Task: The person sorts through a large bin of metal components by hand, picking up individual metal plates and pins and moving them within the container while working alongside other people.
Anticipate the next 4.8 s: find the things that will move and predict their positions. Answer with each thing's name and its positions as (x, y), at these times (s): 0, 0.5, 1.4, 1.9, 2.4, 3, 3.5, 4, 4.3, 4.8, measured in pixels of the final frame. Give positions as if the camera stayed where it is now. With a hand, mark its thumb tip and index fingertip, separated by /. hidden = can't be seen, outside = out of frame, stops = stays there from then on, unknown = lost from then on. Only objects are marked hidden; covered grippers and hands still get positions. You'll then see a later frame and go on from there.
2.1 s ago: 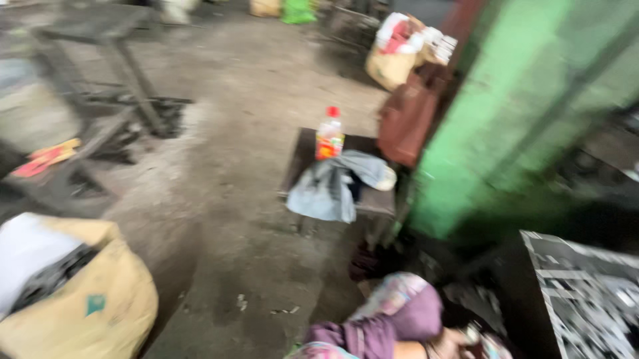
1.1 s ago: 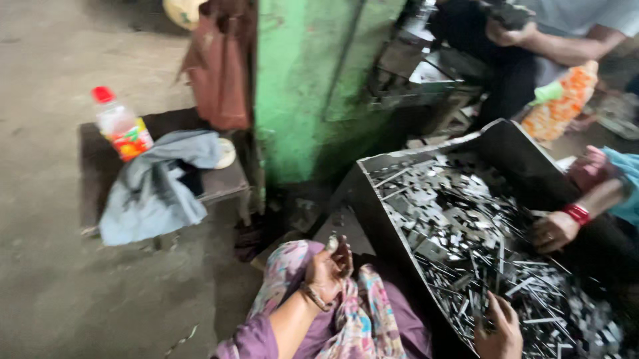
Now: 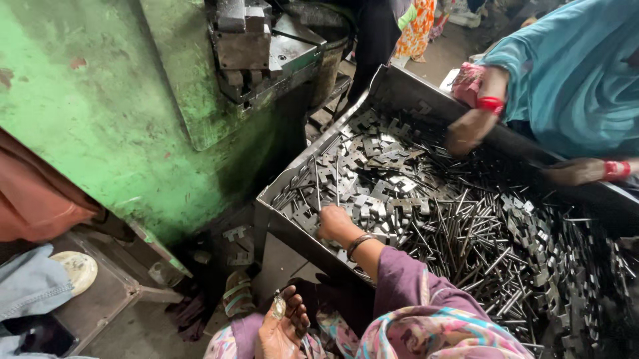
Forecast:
U-shaped metal tongs: (327, 186) (358, 192) (376, 178) (355, 178) (417, 254) (484, 279) (518, 308) (542, 283) (507, 267) (456, 246)
left hand: (277, 304)/(290, 289) (281, 299)/(294, 287) (272, 272)/(277, 261) (280, 267)/(284, 258) (279, 269)/(282, 261) (272, 277)/(277, 263) (272, 276)/(277, 266) (273, 281)/(278, 272) (284, 283)/(288, 271) (291, 278)/(295, 273)
right hand: (324, 229)/(325, 220) (365, 207)/(373, 207) (376, 204)/(392, 177) (357, 194)/(366, 172) (442, 256)/(426, 221) (535, 325)/(503, 268) (563, 358)/(539, 311) (563, 324)/(573, 290) (561, 311)/(542, 269) (489, 278)/(472, 234)

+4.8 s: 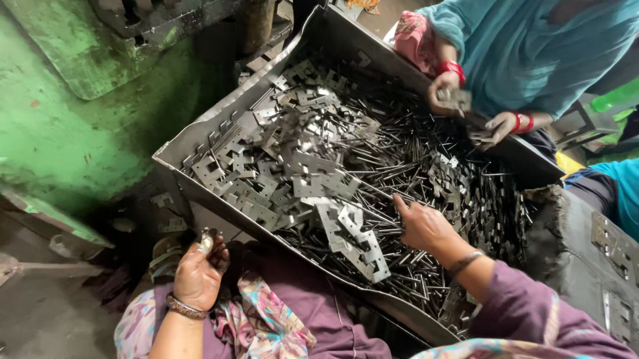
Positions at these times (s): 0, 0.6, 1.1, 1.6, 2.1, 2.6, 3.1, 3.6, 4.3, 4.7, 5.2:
U-shaped metal tongs: (380, 205) (416, 248) (347, 138) (318, 121) (390, 193) (434, 270) (337, 173) (291, 157) (428, 237) (453, 254) (295, 189)
left hand: (204, 243)/(210, 237) (195, 244)/(198, 235) (205, 244)/(211, 236) (208, 233)/(215, 229) (197, 236)/(198, 233) (198, 242)/(198, 236) (206, 238)/(207, 235) (207, 231)/(211, 229) (201, 246)/(201, 241) (202, 245)/(201, 238) (206, 235)/(207, 232)
right hand: (408, 236)/(397, 193) (445, 279)/(434, 234) (356, 158)/(369, 133) (329, 132)/(333, 127) (425, 217)/(415, 179) (453, 300)/(459, 259) (345, 196)/(350, 157) (327, 177)/(311, 146) (474, 286)/(456, 228) (466, 308)/(468, 267) (319, 209)/(308, 164)

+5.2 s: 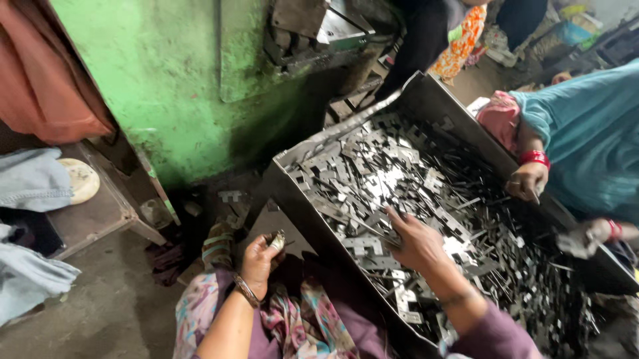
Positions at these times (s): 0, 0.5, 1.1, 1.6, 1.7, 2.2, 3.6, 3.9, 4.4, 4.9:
U-shaped metal tongs: (369, 222) (364, 217) (456, 286) (507, 322) (540, 332) (498, 292) (559, 342) (527, 343) (485, 313) (550, 328)
left hand: (280, 241)/(280, 238) (277, 240)/(279, 237) (271, 240)/(273, 235) (258, 234)/(257, 231) (258, 232)/(257, 229) (266, 239)/(265, 235) outside/(460, 342) outside/(458, 350) outside/(461, 346) outside/(463, 354)
right hand: (386, 247)/(388, 204) (392, 239)/(372, 201) (493, 355)/(490, 292) (512, 357)/(527, 319) outside/(564, 338) (505, 332)/(526, 301) (543, 350)/outside (531, 340)/(534, 348) (474, 343)/(498, 342) (554, 347)/(559, 337)

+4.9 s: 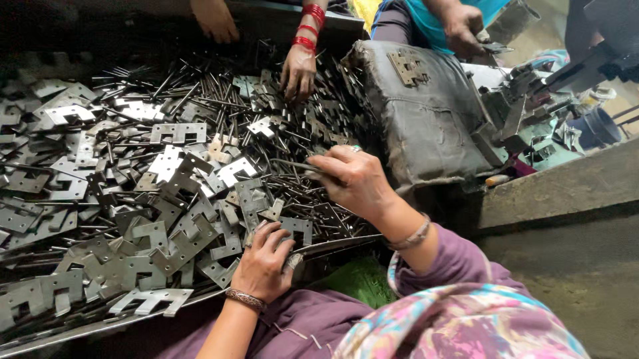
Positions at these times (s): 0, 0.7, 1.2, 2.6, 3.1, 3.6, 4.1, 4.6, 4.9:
U-shaped metal tongs: (308, 169) (346, 148) (350, 147) (228, 167) (324, 127) (277, 177) (191, 207) (13, 258) (13, 258)
left hand: (288, 265)/(291, 242) (281, 271)/(286, 246) (286, 274)/(289, 247) (286, 281)/(283, 258) (286, 277)/(284, 257) (282, 274)/(283, 254) (285, 273)/(288, 253) (220, 251)/(223, 223) (228, 220)/(241, 197)
right hand: (321, 180)/(317, 169) (348, 147)/(353, 141) (344, 143)/(348, 149) (231, 152)/(237, 139) (317, 118)/(318, 108) (275, 170)/(275, 158) (198, 195)/(176, 177) (229, 185)/(200, 152) (283, 182)/(249, 159)

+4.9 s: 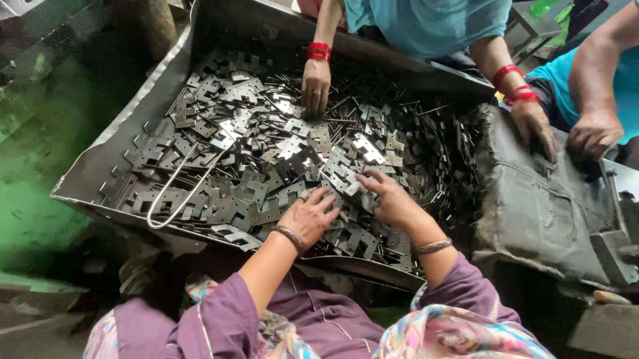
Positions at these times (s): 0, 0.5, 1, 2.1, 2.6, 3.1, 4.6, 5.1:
dark notched hinge plate: hidden (388, 179) (408, 215) (394, 226) (348, 239) (560, 182) hidden hidden
shiny notched hinge plate: hidden hidden (341, 200) (318, 250) (332, 232) (560, 182) hidden hidden
notched steel hinge plate: hidden hidden hidden hidden hidden hidden (431, 203) (445, 210)
notched steel hinge plate: hidden hidden hidden hidden hidden hidden (337, 198) (445, 210)
left hand: (321, 219)/(338, 205) (335, 210)/(332, 183) (329, 203)/(321, 187) (306, 225)/(313, 212) (343, 236)/(336, 223) (286, 230)/(256, 218) (365, 202)/(364, 191) (358, 253)/(359, 224)
right hand: (377, 206)/(356, 176) (383, 180)/(384, 173) (419, 224)/(419, 202) (395, 238)/(388, 224) (355, 261)/(342, 238) (558, 197)/(560, 182) (431, 218)/(432, 197) (462, 215)/(453, 198)

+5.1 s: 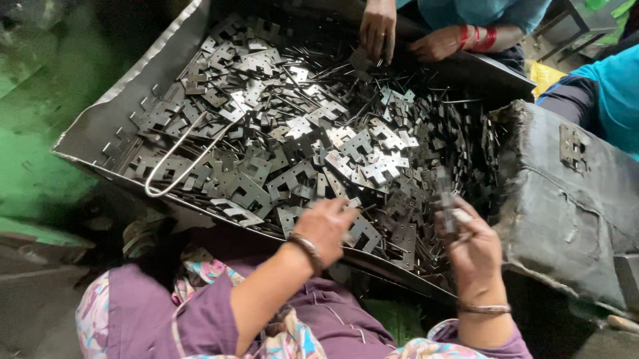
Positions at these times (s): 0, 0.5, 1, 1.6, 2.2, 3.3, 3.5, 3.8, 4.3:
notched steel hinge plate: (445, 204) (496, 206) (551, 208) (551, 208) hidden hidden hidden hidden hidden
notched steel hinge plate: (445, 204) (491, 206) (540, 207) (540, 207) hidden hidden hidden hidden hidden
notched steel hinge plate: hidden hidden (400, 210) (425, 198) (369, 246) (568, 202) (565, 216) stops
notched steel hinge plate: hidden hidden (312, 145) (375, 187) (358, 247) (566, 202) (556, 213) stops
dark notched hinge plate: hidden hidden hidden hidden hidden hidden hidden (395, 212) (411, 219)
left hand: (349, 239)/(353, 209) (303, 208)/(311, 204) (322, 149)/(332, 139) (359, 193)/(363, 188) (354, 213)/(374, 225) (306, 199)/(314, 189) (319, 189)/(322, 182) (300, 145)/(305, 146) (333, 213)/(335, 204)
right hand: (462, 211)/(455, 193) (525, 211)/(538, 186) (405, 217)/(404, 196) (438, 215)/(435, 200) (389, 253)/(374, 246) (581, 227)/(589, 207) (507, 211)/(524, 192) (399, 223)/(397, 197) (426, 209)/(431, 198)

